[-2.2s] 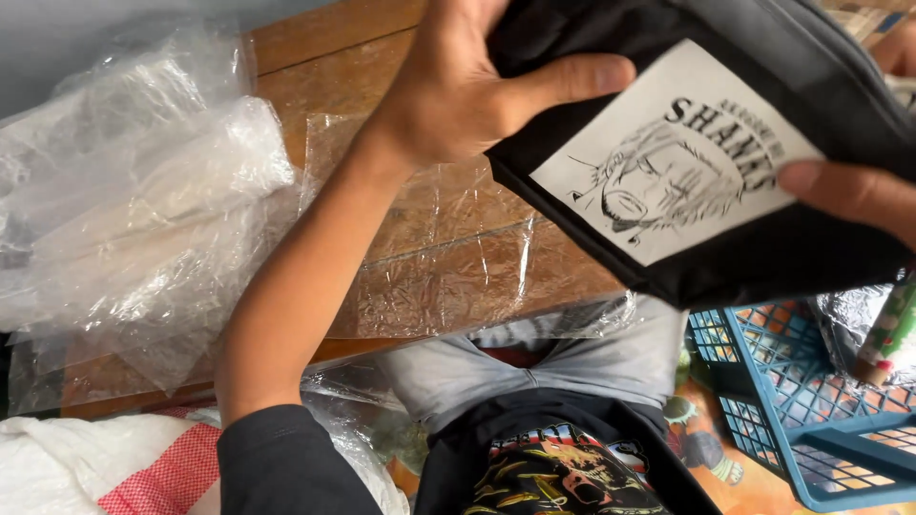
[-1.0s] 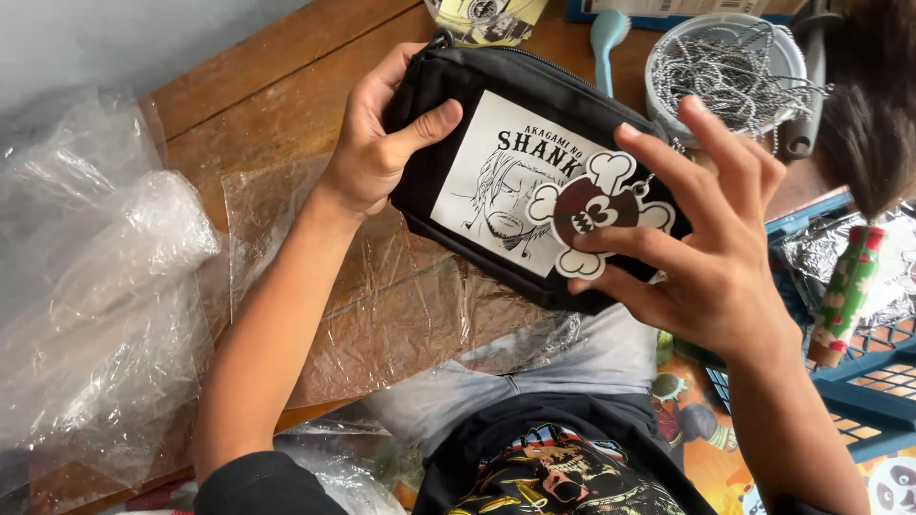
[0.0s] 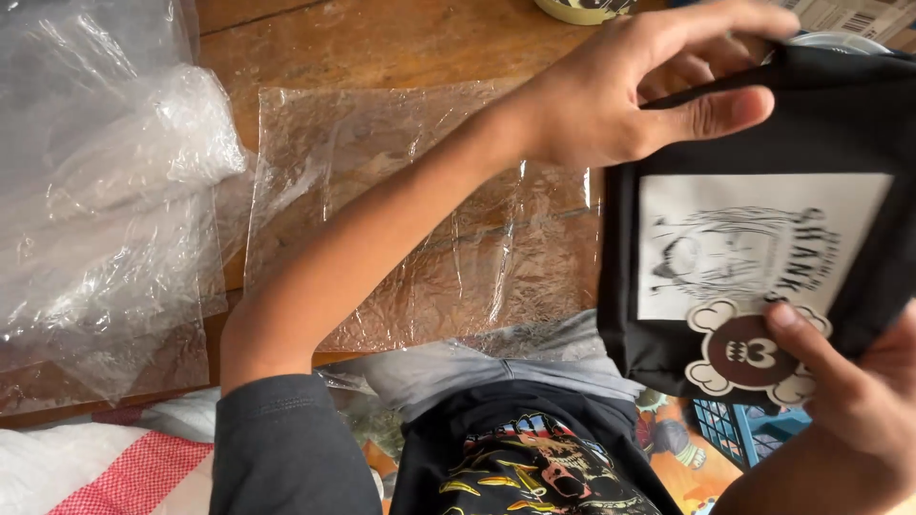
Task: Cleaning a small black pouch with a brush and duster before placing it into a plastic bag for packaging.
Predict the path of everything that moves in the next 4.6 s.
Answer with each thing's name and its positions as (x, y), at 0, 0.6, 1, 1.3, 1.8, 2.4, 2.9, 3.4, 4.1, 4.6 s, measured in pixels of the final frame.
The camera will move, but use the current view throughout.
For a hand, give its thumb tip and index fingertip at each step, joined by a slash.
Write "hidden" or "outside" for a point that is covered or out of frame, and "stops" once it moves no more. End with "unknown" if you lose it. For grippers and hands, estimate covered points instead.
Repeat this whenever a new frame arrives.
black pouch with Shanks print and skull tag: (766, 236) (810, 224) (806, 197) (736, 233) (660, 262) (612, 231) (580, 224) (573, 191) (521, 177) (501, 191)
clear plastic bag: (422, 222) (438, 202) (434, 195) (443, 197) (459, 179) (418, 197) (401, 183) (409, 146) (351, 143) (367, 127)
left hand: (761, 105)/(796, 35) (601, 232)/(559, 187) (559, 220)/(552, 220) (555, 208)/(554, 207) (577, 209)/(576, 213) (516, 281)/(515, 278) (524, 184)/(538, 185) (469, 257)/(480, 236) (523, 207)/(480, 159) (516, 235)/(478, 206)
right hand: (778, 305)/(789, 262) (816, 303)/(885, 276) (841, 286)/(872, 271) (721, 310)/(770, 290) (675, 319)/(790, 235) (626, 304)/(647, 249) (566, 298)/(588, 245) (573, 261)/(599, 238) (503, 262)/(524, 225) (533, 303)/(524, 238)

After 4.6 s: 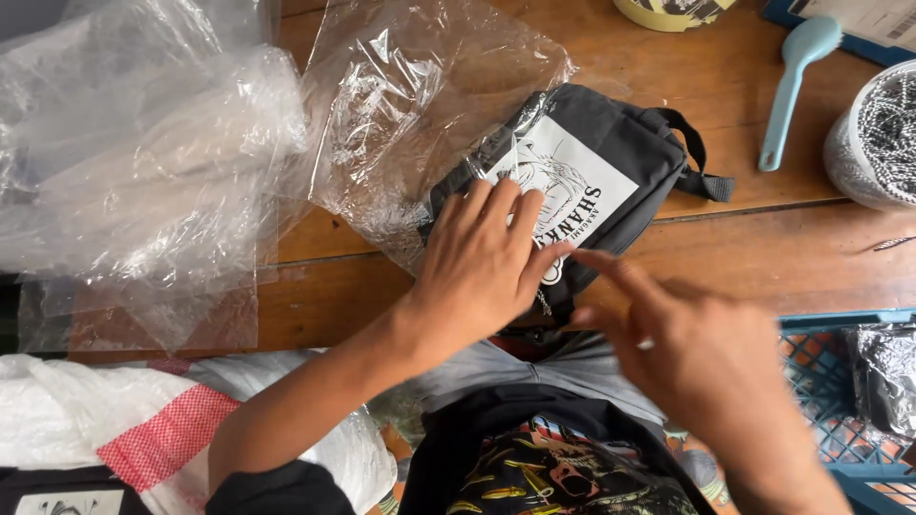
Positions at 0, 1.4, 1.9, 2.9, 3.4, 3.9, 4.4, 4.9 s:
black pouch with Shanks print and skull tag: (561, 197) (501, 148) (494, 150) (508, 121) (504, 109) (509, 97) (500, 76) (487, 77)
clear plastic bag: (437, 122) (482, 109) (487, 124) (501, 123) (491, 133) (507, 119) (502, 100) (487, 72)
left hand: (571, 244)/(535, 210) (503, 264)/(434, 195) (442, 268)/(399, 248) (384, 248)/(416, 251) (467, 253)/(422, 227) (493, 142)/(511, 131) (480, 133)/(502, 103) (615, 53)/(608, 87)
right hand: (580, 314)/(579, 247) (660, 171)/(693, 146) (465, 269)/(448, 225) (512, 201)/(470, 207) (487, 200)/(495, 160) (517, 177)/(497, 149) (494, 158)/(489, 105) (528, 127)/(502, 96)

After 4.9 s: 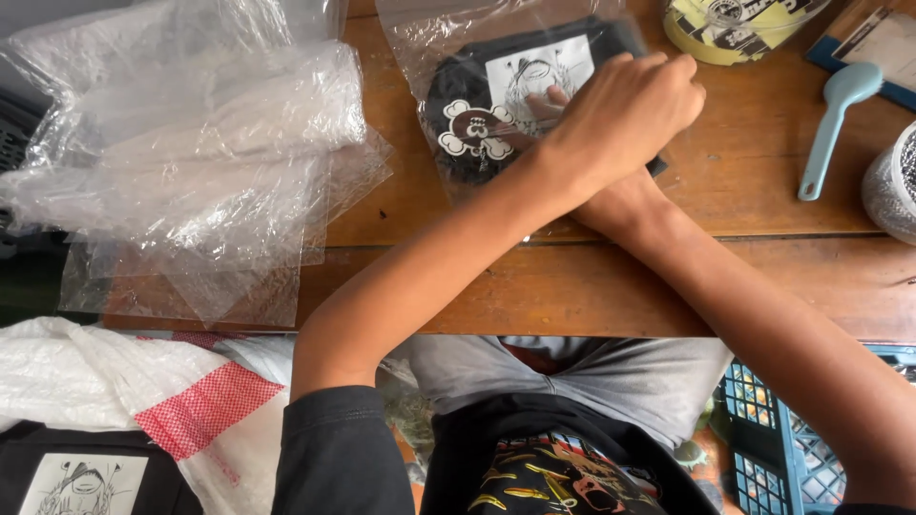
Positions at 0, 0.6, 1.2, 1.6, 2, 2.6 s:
black pouch with Shanks print and skull tag: (541, 97) (557, 88) (568, 86) (548, 72) (527, 53) (524, 52)
clear plastic bag: (541, 93) (558, 106) (570, 120) (557, 121) (545, 111) (551, 138)
left hand: (674, 85)/(664, 115) (688, 133)/(687, 147) (467, 202)/(462, 179) (466, 224)/(459, 203) (471, 240)/(473, 230) (485, 222)/(412, 105)
right hand: (574, 148)/(554, 116) (543, 128)/(489, 109) (548, 124)/(505, 66) (505, 155)/(479, 82) (481, 177)/(451, 74) (526, 168)/(520, 99)

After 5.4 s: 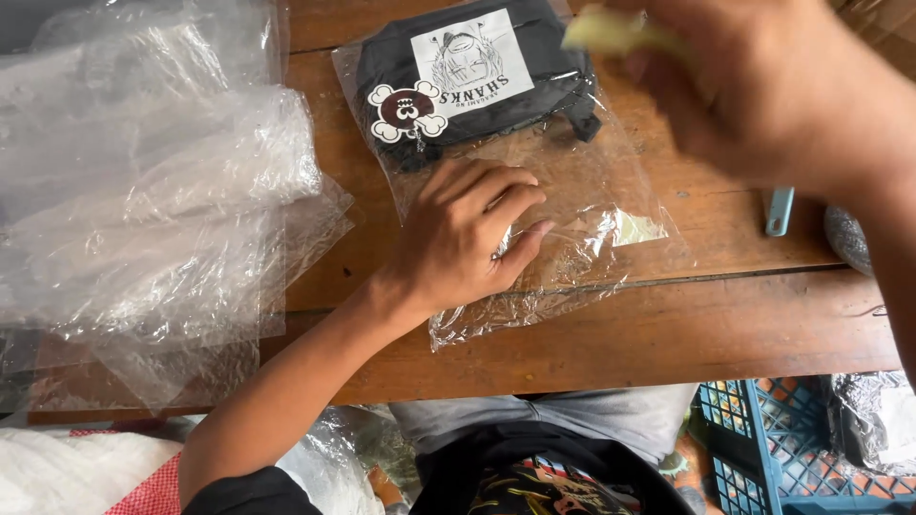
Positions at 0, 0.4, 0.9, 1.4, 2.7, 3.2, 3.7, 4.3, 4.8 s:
clear plastic bag: (508, 164) (490, 148) (493, 127) (489, 138) (496, 75) (484, 95) (482, 85) stops
black and white logo sticker: (615, 34) (561, 72) (513, 105) (480, 128) (463, 29) (460, 33) (446, 51) (436, 38) (443, 36)
left hand: (551, 224)/(539, 199) (548, 220)/(536, 191) (533, 170)/(534, 164) (540, 185)/(534, 153) (550, 208)/(539, 193) (554, 225)/(544, 216) (543, 220)/(534, 218) (552, 225)/(543, 229) (551, 225)/(547, 228)
right hand: (658, 57)/(618, 14) (573, 208)/(534, 210) (528, 227)/(523, 226) (513, 188)/(466, 147) (463, 97)/(476, 29) (521, 74)/(471, 29) (472, 94)/(478, 64) (468, 87)/(455, 54) (452, 88)/(455, 54)

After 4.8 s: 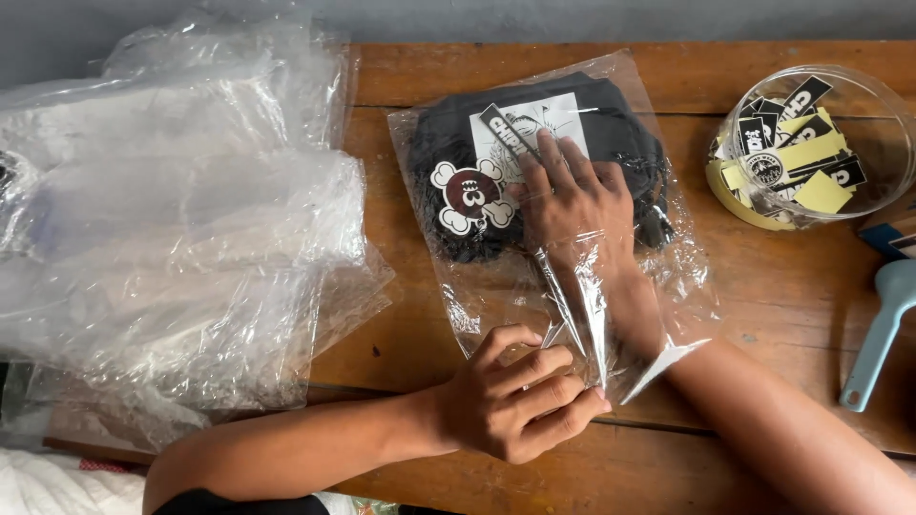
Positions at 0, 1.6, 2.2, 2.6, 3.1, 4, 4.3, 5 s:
clear plastic bag: (550, 222) (545, 250) stops
brown feather duster: hidden hidden hidden hidden (552, 236) (612, 173) (552, 201) (603, 198)
left hand: (601, 397)/(595, 396) (577, 375)/(604, 277) (582, 435)/(619, 326) (581, 477)/(629, 379) (572, 476)/(617, 388) (576, 479)/(626, 383) (575, 480)/(623, 384) (572, 496)/(626, 389)

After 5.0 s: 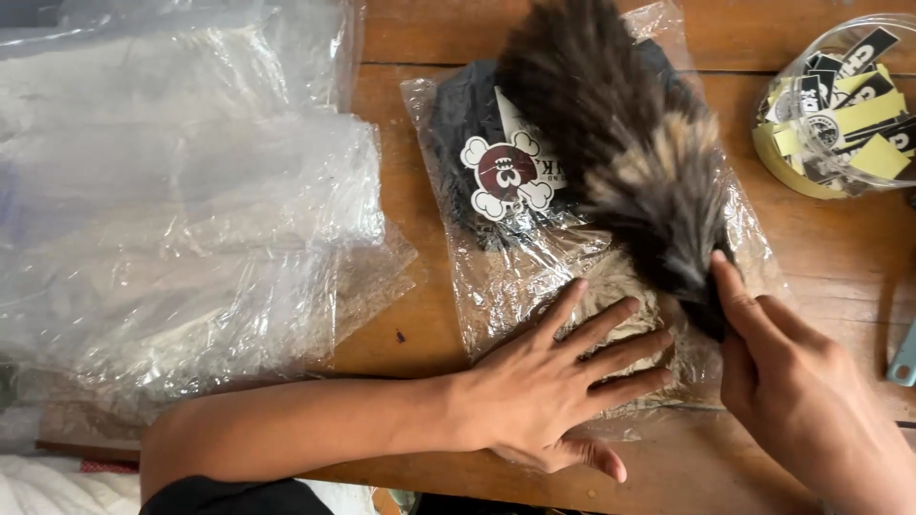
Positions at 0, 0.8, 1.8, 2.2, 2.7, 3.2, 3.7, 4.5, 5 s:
brown feather duster: (647, 164) (735, 275) (613, 242) (572, 236) (611, 253) (679, 256) (699, 297) outside outside
left hand: (623, 481)/(676, 370) (621, 514)/(673, 383) (628, 511)/(667, 389) (628, 508)/(663, 388) outside/(662, 392) outside/(695, 412) (772, 467)/(738, 404) outside outside
right hand: (736, 345)/(715, 260) (821, 473)/(805, 402) (744, 442)/(730, 346) (692, 417)/(667, 331) (707, 440)/(695, 354) (754, 478)/(759, 388) outside/(806, 433) outside outside

